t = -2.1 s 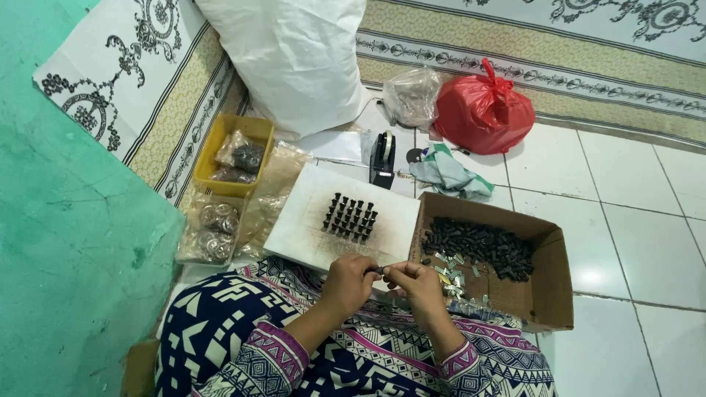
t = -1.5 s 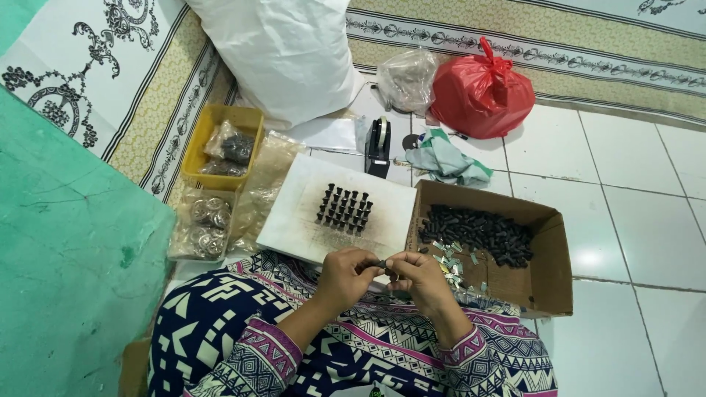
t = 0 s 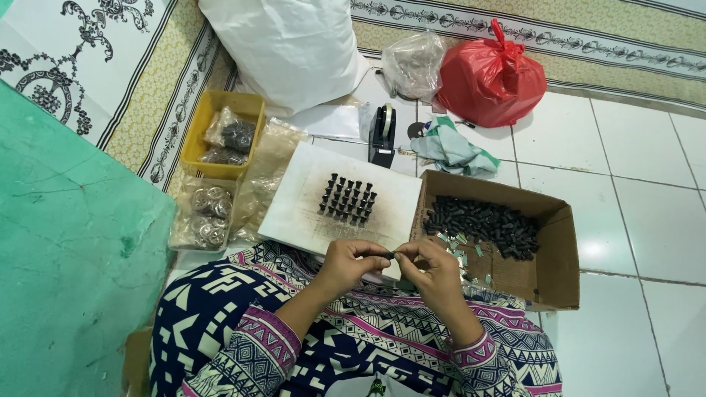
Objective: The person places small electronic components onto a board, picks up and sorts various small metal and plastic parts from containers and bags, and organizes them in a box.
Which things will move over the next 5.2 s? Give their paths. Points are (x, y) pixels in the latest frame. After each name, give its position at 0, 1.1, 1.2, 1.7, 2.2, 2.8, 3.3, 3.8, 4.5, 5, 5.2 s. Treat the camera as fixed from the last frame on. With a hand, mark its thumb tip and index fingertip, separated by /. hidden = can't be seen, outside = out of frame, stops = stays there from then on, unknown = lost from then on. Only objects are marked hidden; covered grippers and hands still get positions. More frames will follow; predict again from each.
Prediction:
small black plastic clip: (389, 255) (392, 217) (395, 199) (391, 188) hidden hidden hidden hidden hidden hidden hidden
clear plastic bag: (268, 179) (268, 179) (268, 179) (268, 179) (268, 179) (268, 179) (268, 179) (275, 164) (253, 186) (396, 266) (413, 282)
left hand: (385, 265)/(387, 251) (379, 222)/(383, 209) (375, 206)/(381, 196) (384, 198)/(386, 183) (383, 200)/(385, 182) (319, 193)/(323, 173) (252, 206)/(255, 197) (251, 197)/(253, 196) (261, 191)/(242, 175) (373, 268)/(378, 267) (395, 275)/(396, 277)
right hand: (397, 256)/(396, 253) (393, 225)/(396, 215) (396, 205)/(400, 197) (392, 192)/(392, 184) (395, 194)/(395, 180) (327, 189)/(324, 175) (257, 202)/(258, 191) (271, 191)/(276, 188) (258, 212)/(254, 212) (436, 232)/(443, 217) (448, 269)/(443, 262)

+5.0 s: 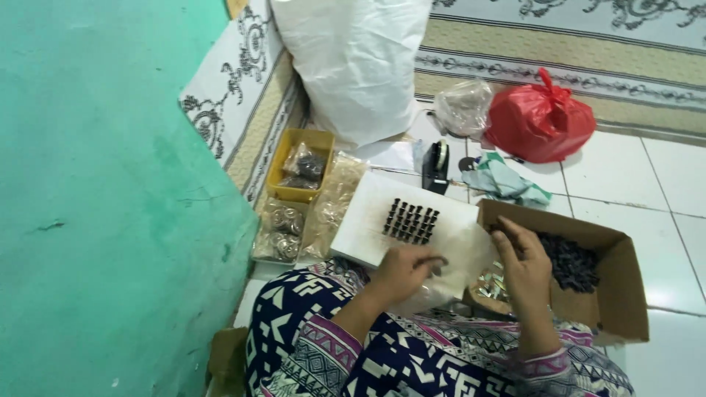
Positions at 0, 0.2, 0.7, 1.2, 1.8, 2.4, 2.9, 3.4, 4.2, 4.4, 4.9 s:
clear plastic bag: (458, 265) (473, 282) (450, 278) (438, 271) (433, 253) (450, 275) (428, 258) (415, 250) (407, 241) stops
left hand: (437, 265)/(441, 265) (456, 273)/(456, 276) (447, 266)/(434, 272) (427, 270)/(426, 265) (414, 264)/(412, 260) (452, 294)/(453, 271) (409, 276)/(417, 289) (380, 241)/(387, 239) (394, 242)/(398, 240) (394, 240)/(398, 238) (398, 241)/(397, 231)
right hand: (495, 233)/(499, 221) (505, 270)/(499, 265) (439, 284)/(448, 276) (440, 280)/(440, 253) (439, 271)/(437, 236) (453, 267)/(459, 232) (422, 267)/(434, 230) (427, 240)/(442, 212) (419, 232)/(421, 208) (421, 234)/(419, 217) (431, 221)/(430, 210)

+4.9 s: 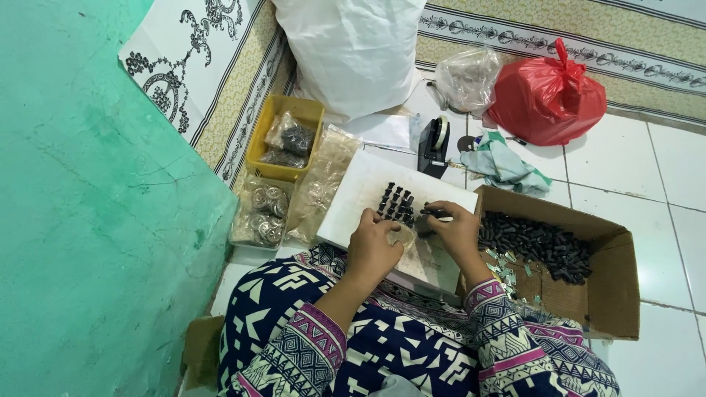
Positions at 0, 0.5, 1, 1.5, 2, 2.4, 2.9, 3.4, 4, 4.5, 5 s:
left hand: (395, 244)/(394, 232) (396, 246)/(395, 222) (393, 246)/(395, 223) (398, 246)/(398, 223) (381, 241)/(391, 231) (390, 243)/(393, 227) (386, 240)/(389, 222) (379, 240)/(381, 230) (393, 239)/(393, 225) (397, 237)/(391, 219) (391, 240)/(390, 217)
right hand: (430, 220)/(430, 208) (402, 241)/(402, 226) (400, 244)/(397, 227) (407, 242)/(399, 226) (418, 242)/(418, 233) (423, 237)/(427, 226) (406, 230)/(405, 215) (401, 226)/(400, 202) (424, 219)/(423, 209) (395, 229)/(395, 214) (398, 234)/(394, 211)

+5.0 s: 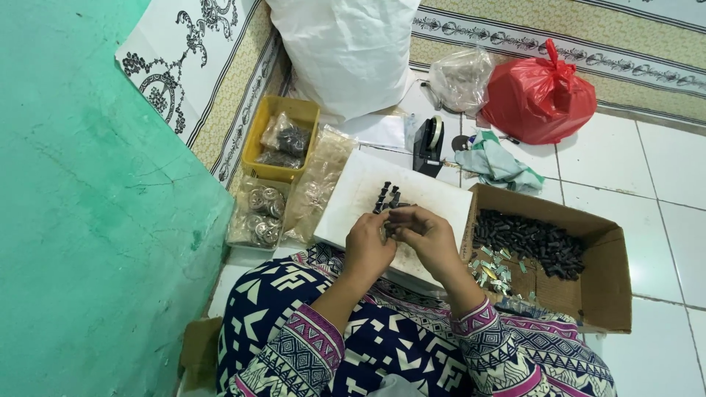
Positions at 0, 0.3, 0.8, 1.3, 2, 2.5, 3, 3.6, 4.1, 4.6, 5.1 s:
clear plastic bag: (398, 243) (403, 241) (372, 226) (392, 230) (406, 234) (401, 241) (406, 234) (408, 237) (402, 237) (403, 239) (377, 230)
bunch of black plastic clips: (392, 210) (394, 207) (392, 212) (398, 210) (413, 216) (405, 220) (414, 225) (405, 226) (402, 227) (400, 224) (387, 211)
left hand: (388, 240)/(387, 217) (384, 235)/(387, 215) (358, 220)/(362, 204) (380, 232)/(387, 215) (396, 239)/(396, 218) (394, 239)/(390, 215) (386, 232)/(389, 213) (396, 236)/(402, 216) (391, 240)/(391, 221) (391, 237)/(390, 218) (373, 233)/(375, 213)
right hand: (395, 234)/(390, 211) (418, 216)/(420, 200) (401, 212)/(412, 197) (398, 224)/(401, 214) (417, 209)/(424, 196) (400, 233)/(400, 215) (426, 235)/(426, 211) (414, 246)/(414, 234) (421, 248)/(416, 236) (420, 229)/(424, 214) (409, 209)/(409, 197)

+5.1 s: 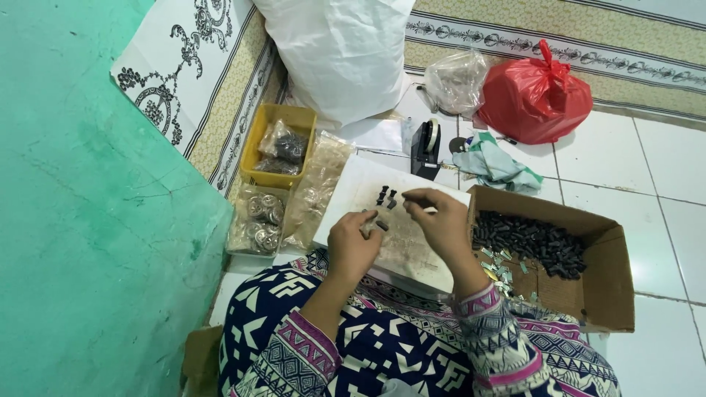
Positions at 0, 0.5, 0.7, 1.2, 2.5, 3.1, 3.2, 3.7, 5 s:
clear plastic bag: (375, 229) (362, 215) (367, 218) (396, 229) (355, 211) (355, 207) (356, 207) (389, 226) (444, 250)
bunch of black plastic clips: (385, 210) (373, 210) (376, 215) (400, 230) (360, 222) (356, 221) (358, 221) (391, 234) (430, 254)
left hand: (371, 232)/(373, 212) (350, 219)/(354, 200) (354, 220)/(358, 201) (385, 230)/(388, 209) (348, 213)/(347, 191) (350, 213)/(346, 190) (351, 213)/(348, 190) (391, 223)/(389, 203) (428, 237)/(439, 228)
right hand: (407, 208)/(407, 196) (375, 219)/(372, 196) (380, 216)/(377, 204) (401, 223)/(404, 209) (407, 226)/(404, 218) (373, 220)/(375, 212) (374, 222)/(378, 213) (397, 221)/(395, 203) (479, 249)/(459, 243)

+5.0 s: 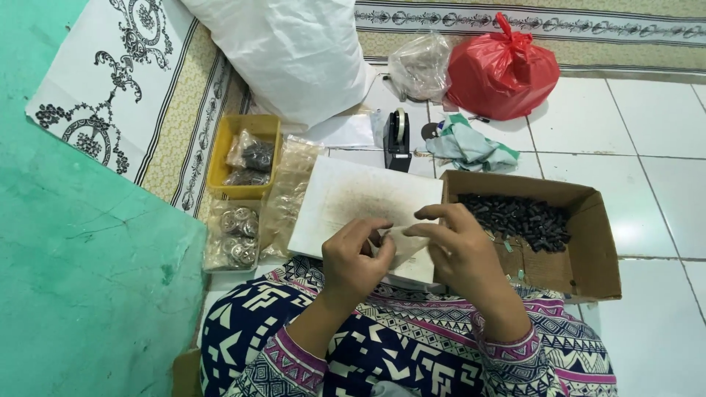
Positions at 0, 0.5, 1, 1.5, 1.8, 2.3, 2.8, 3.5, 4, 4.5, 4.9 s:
clear plastic bag: (399, 245) (396, 233) (414, 238) (422, 258) (403, 230) (402, 228) (398, 235) (400, 235) (399, 240) (387, 245) (395, 241)
bunch of black plastic clips: (386, 251) (395, 255) (398, 275) (404, 291) (392, 265) (399, 256) (397, 250) (398, 248) (399, 246) (386, 247) (396, 247)
left hand: (383, 234)/(390, 224) (402, 279)/(378, 193) (408, 263)/(403, 252) (414, 278)/(409, 268) (404, 246)/(392, 244) (392, 207)/(388, 190) (378, 210)/(387, 203) (394, 221)/(384, 203) (378, 222)/(386, 217) (382, 224)/(379, 221) (386, 230)/(380, 223)
right hand: (436, 238)/(413, 236) (413, 243)/(415, 238) (469, 214)/(481, 199) (434, 217)/(436, 200) (428, 209)/(439, 179) (418, 205)/(418, 195) (416, 215)/(408, 210) (414, 226)/(413, 201) (425, 237)/(405, 214) (376, 271)/(399, 223) (389, 247)/(401, 226)

